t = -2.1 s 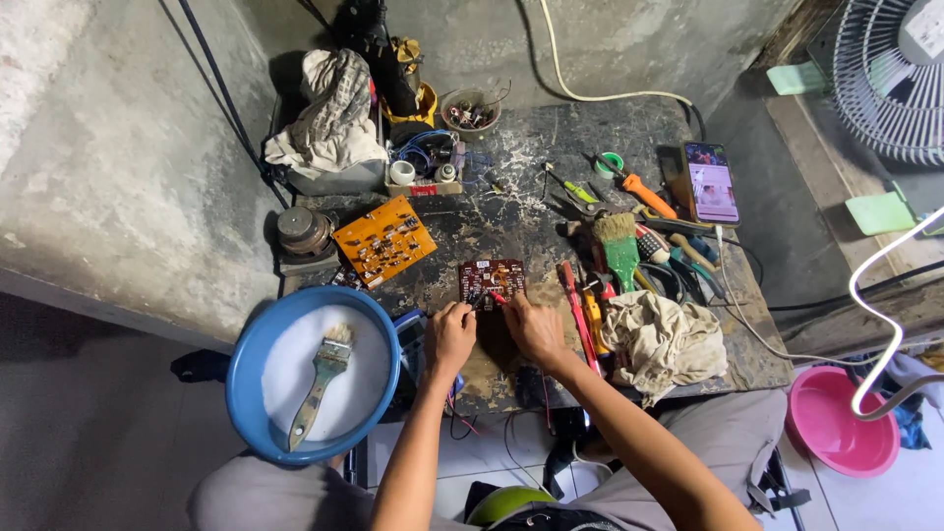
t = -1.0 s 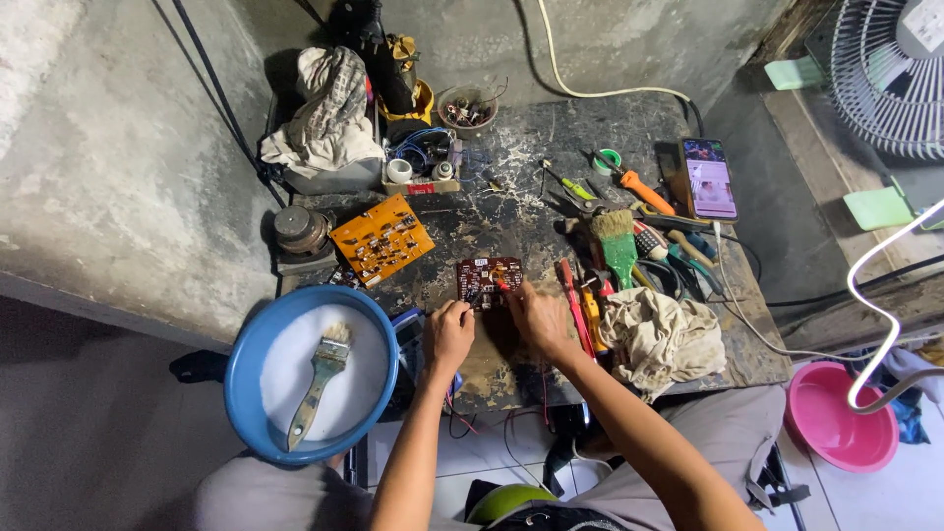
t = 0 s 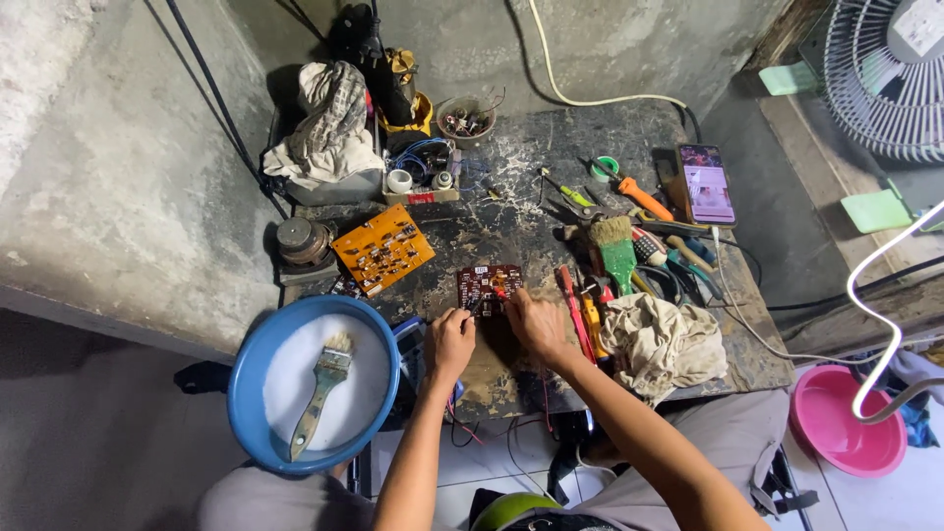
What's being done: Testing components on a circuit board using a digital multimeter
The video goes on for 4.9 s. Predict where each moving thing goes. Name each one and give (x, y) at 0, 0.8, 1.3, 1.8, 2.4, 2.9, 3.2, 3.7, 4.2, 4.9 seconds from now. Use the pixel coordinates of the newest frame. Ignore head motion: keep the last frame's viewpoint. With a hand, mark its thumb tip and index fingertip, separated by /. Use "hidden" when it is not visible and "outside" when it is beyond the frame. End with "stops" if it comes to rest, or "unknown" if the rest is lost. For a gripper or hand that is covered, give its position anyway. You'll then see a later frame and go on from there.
red multimeter probe: (501, 294) (497, 298) (494, 304) (498, 300) (496, 302) (512, 300) (520, 298) (515, 299) (511, 300) (512, 307)

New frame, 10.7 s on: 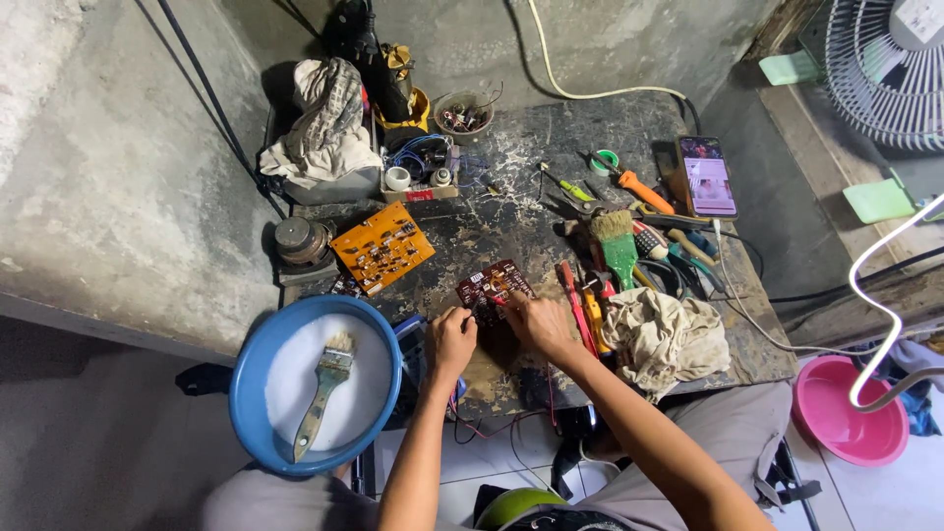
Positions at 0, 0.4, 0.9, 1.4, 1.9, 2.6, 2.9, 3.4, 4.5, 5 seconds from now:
red multimeter probe: (500, 301) (502, 298) (504, 307) (502, 305) (506, 298) (500, 303) (504, 306) (512, 293) (525, 296) (512, 301)
right hand: (508, 314)/(513, 309) (514, 311)/(522, 308) (520, 320)/(522, 316) (520, 318)/(522, 312) (526, 312)/(525, 305) (515, 317)/(519, 312) (523, 318)/(524, 312) (527, 306)/(529, 297) (533, 313)/(539, 309) (523, 312)/(530, 306)

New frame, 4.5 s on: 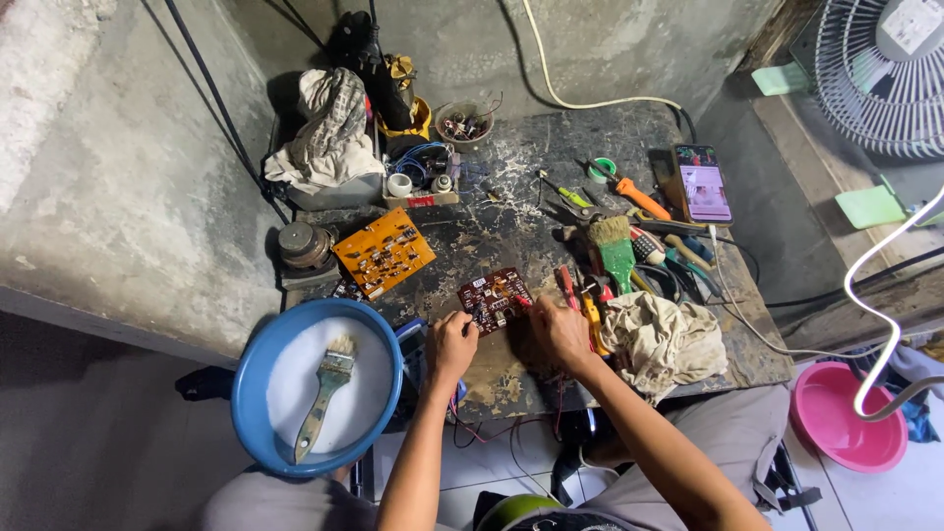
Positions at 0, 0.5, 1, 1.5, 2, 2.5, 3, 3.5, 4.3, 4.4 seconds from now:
red multimeter probe: (524, 301) (511, 306) (501, 306) (502, 307) (497, 300) (503, 302) (511, 309) (506, 305) stops
right hand: (531, 318)/(537, 314) (521, 316)/(529, 311) (512, 321)/(517, 316) (511, 320)/(516, 317) (503, 315)/(511, 310) (514, 315)/(520, 310) stops

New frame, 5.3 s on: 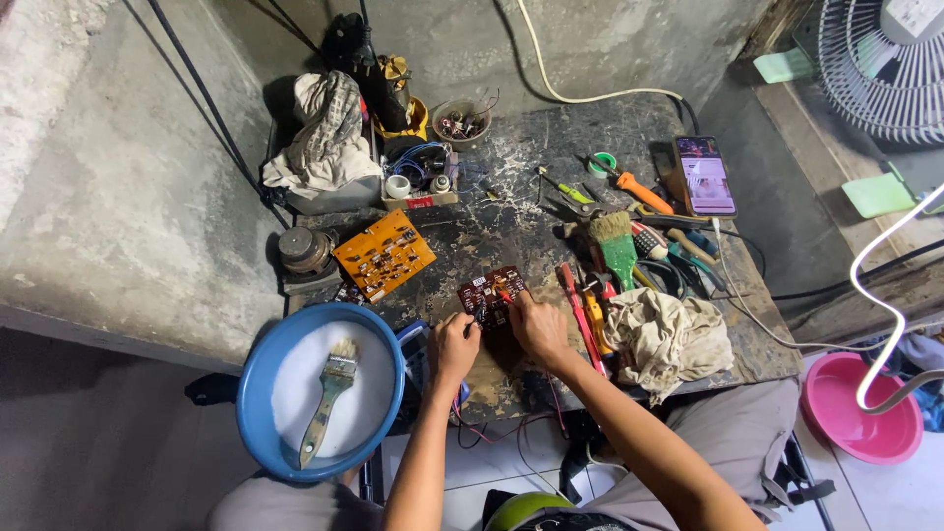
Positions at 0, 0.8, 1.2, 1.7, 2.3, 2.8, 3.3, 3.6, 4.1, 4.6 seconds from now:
right hand: (511, 313)/(518, 307) (508, 313)/(516, 311) (510, 314)/(516, 311) (506, 315)/(514, 315) (506, 316)/(514, 315) (509, 321)/(517, 317) (532, 326)/(521, 309) (520, 316)/(532, 310) (523, 304)/(534, 302) (518, 311)/(528, 308)

